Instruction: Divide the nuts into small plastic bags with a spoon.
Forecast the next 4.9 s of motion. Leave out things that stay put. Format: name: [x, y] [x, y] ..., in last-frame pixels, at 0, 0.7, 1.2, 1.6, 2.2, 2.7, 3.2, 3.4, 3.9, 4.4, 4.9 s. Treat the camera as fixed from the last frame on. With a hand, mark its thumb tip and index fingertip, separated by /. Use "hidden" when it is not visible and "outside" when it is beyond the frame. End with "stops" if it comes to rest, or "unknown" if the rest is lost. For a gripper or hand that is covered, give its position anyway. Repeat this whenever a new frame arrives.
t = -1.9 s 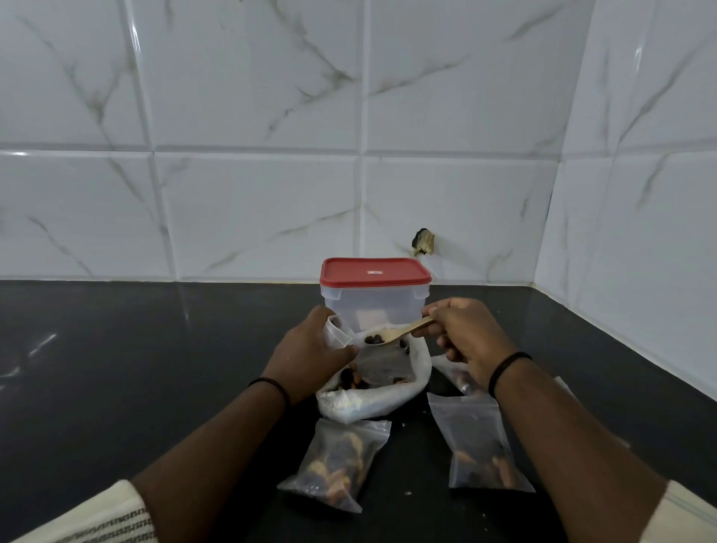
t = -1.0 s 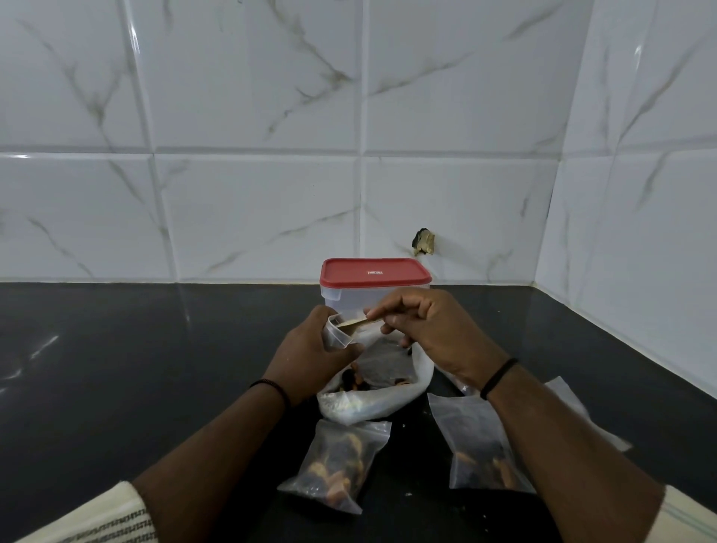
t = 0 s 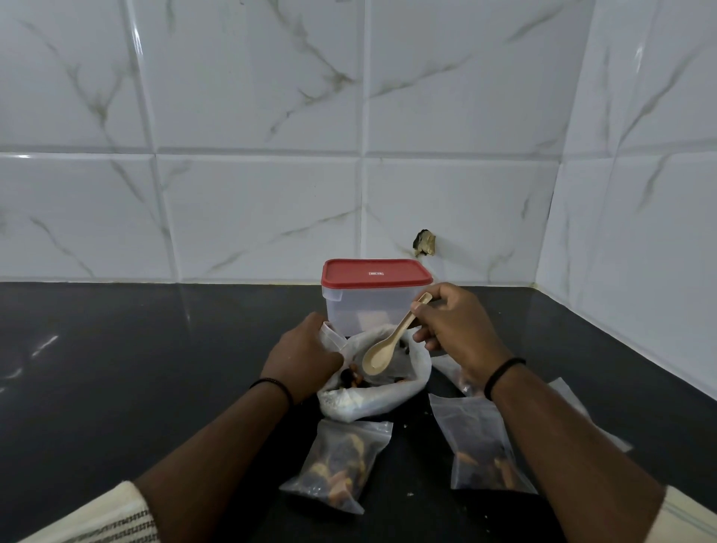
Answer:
small wooden spoon: [395, 336] [378, 362] [390, 347] [397, 322] [368, 311] [397, 338] [388, 349] [392, 345] [366, 313] [394, 349] [398, 348]
left hand: [336, 354]/[330, 336] [334, 354]/[327, 337] [350, 343]/[335, 323] [353, 347]/[340, 320] [357, 349]/[344, 322] [344, 356]/[335, 334] [339, 353]/[336, 329] [343, 352]/[334, 328] [354, 346]/[338, 325] [339, 356]/[332, 341] [338, 356]/[331, 341]
right hand: [417, 303]/[416, 306] [388, 336]/[386, 341] [421, 327]/[415, 332] [431, 306]/[424, 311] [390, 302]/[384, 293] [421, 308]/[418, 314] [417, 326]/[412, 333] [424, 327]/[417, 332] [389, 301]/[381, 297] [410, 308]/[410, 320] [413, 307]/[412, 318]

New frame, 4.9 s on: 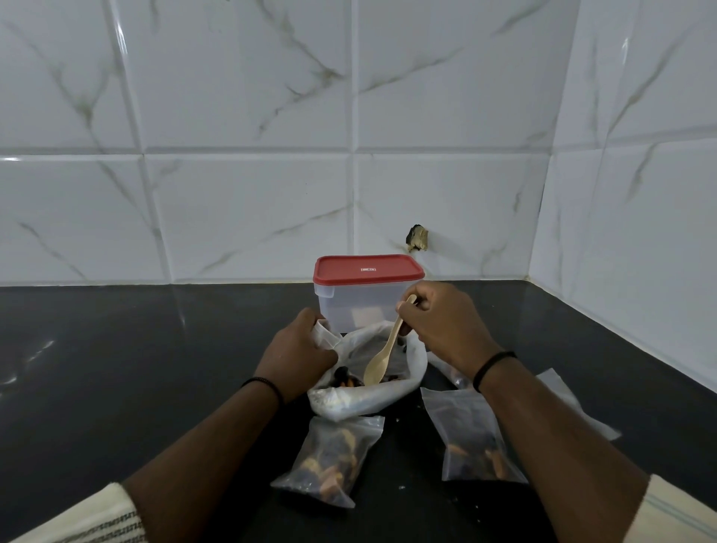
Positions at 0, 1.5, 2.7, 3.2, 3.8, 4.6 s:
small wooden spoon: [390, 343] [364, 309] [391, 339] [367, 357] [388, 342] [359, 306]
small clear zip bag of nuts: [324, 337] [328, 335] [317, 322] [324, 330] stops
left hand: [330, 352]/[323, 337] [347, 346]/[336, 321] [341, 331]/[333, 320] [339, 341]/[330, 319] [338, 337]/[330, 320] [343, 342]/[334, 321]
right hand: [404, 301]/[403, 313] [385, 290]/[377, 286] [411, 302]/[406, 316] [380, 323]/[378, 335] [415, 317]/[407, 325] [388, 294]/[374, 289]

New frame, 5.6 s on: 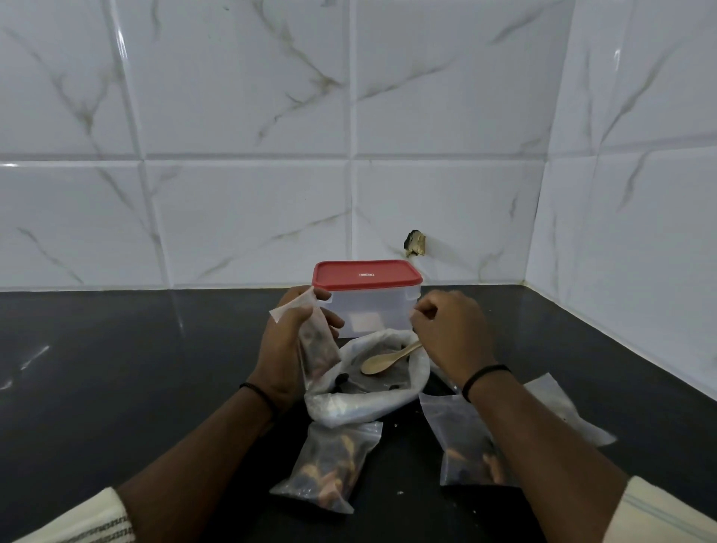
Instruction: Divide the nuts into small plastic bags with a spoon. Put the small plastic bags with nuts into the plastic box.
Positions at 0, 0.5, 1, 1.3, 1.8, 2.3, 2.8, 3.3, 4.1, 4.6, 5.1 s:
small clear zip bag of nuts: [314, 338] [328, 347] [357, 336] [356, 339] [357, 342] [360, 344] [358, 346] [361, 347] [364, 351] [360, 338] [291, 380]
left hand: [314, 308]/[331, 301] [324, 310]/[356, 296] [338, 311]/[349, 315] [340, 314]/[349, 313] [336, 319]/[339, 319] [341, 320]/[341, 323] [340, 325]/[339, 326] [344, 324]/[345, 324] [343, 319]/[346, 320] [314, 289]/[330, 302] [243, 293]/[257, 310]
right hand: [414, 310]/[415, 317] [351, 335]/[350, 337] [366, 317]/[368, 320] [372, 306]/[373, 308] [369, 312]/[373, 318] [373, 313]/[378, 315] [372, 317]/[372, 319] [360, 319]/[368, 323] [356, 318]/[367, 327] [371, 304]/[369, 317] [326, 338]/[321, 343]

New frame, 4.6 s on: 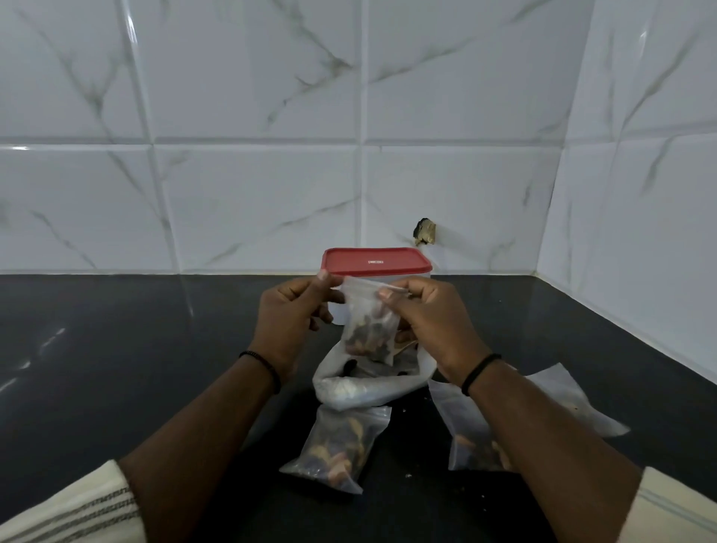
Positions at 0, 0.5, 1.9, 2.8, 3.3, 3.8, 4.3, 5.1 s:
small wooden spoon: hidden hidden [401, 343] [421, 328] [418, 353] stops
small clear zip bag of nuts: [371, 321] [307, 360] [240, 423] stops
large plastic bag with rolled rim: [373, 371] [373, 371] [372, 363] [348, 340] [353, 340] [353, 338] [354, 333] [349, 326]
left hand: [324, 274]/[339, 287] [252, 277]/[267, 295] [340, 360]/[312, 366] [307, 318]/[311, 333] [304, 341]/[312, 324] [301, 339]/[305, 338] [303, 335]/[290, 325] [290, 307]/[291, 314]
right hand: [380, 290]/[379, 303] [335, 323]/[330, 327] [405, 340]/[400, 337] [428, 321]/[446, 340] [409, 311]/[413, 331] [404, 312]/[413, 321] [415, 326]/[415, 314] [399, 290]/[403, 313]

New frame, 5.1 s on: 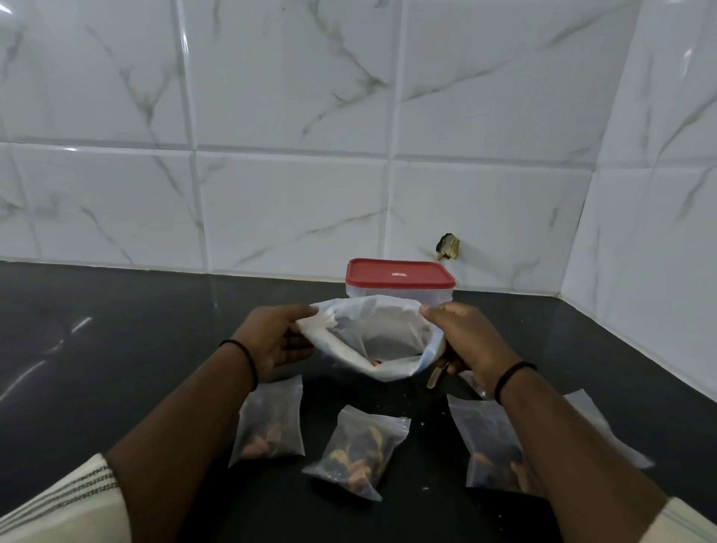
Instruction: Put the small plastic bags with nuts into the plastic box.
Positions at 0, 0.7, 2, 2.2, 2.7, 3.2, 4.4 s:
large plastic bag with rolled rim: [373, 337] [371, 337] [371, 322] [373, 318] [361, 328] [369, 327] [375, 334]
left hand: [316, 314]/[316, 320] [306, 336]/[303, 317] [319, 320]/[324, 313] [326, 311]/[323, 307] [305, 326]/[291, 313] [303, 296]/[314, 317] [314, 307]/[308, 326]
right hand: [423, 305]/[425, 327] [443, 318]/[440, 312] [416, 334]/[414, 329] [413, 324]/[411, 326] [427, 331]/[431, 328] [425, 294]/[417, 309] [430, 309]/[442, 326]

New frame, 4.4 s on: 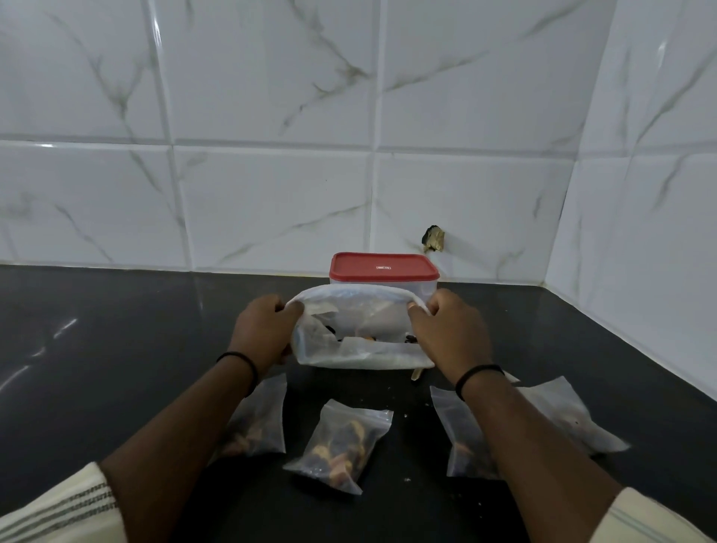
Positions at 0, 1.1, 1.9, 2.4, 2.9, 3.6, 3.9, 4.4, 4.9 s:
large plastic bag with rolled rim: [358, 328] [352, 291] [351, 315] [347, 316] [353, 333] [359, 346] [350, 336] [347, 333] [351, 306]
left hand: [297, 303]/[291, 322] [291, 283]/[306, 274] [294, 323]/[288, 315] [281, 281]/[301, 304] [280, 287]/[313, 303] [323, 348]/[320, 344] [300, 309]/[291, 310] [298, 301]/[297, 312] [304, 299]/[310, 292]
right hand: [413, 302]/[425, 318] [415, 294]/[402, 295] [419, 311]/[418, 302] [399, 298]/[398, 301] [401, 305]/[397, 308] [423, 324]/[417, 306] [419, 308]/[408, 303] [396, 299]/[415, 326] [404, 325]/[407, 313]

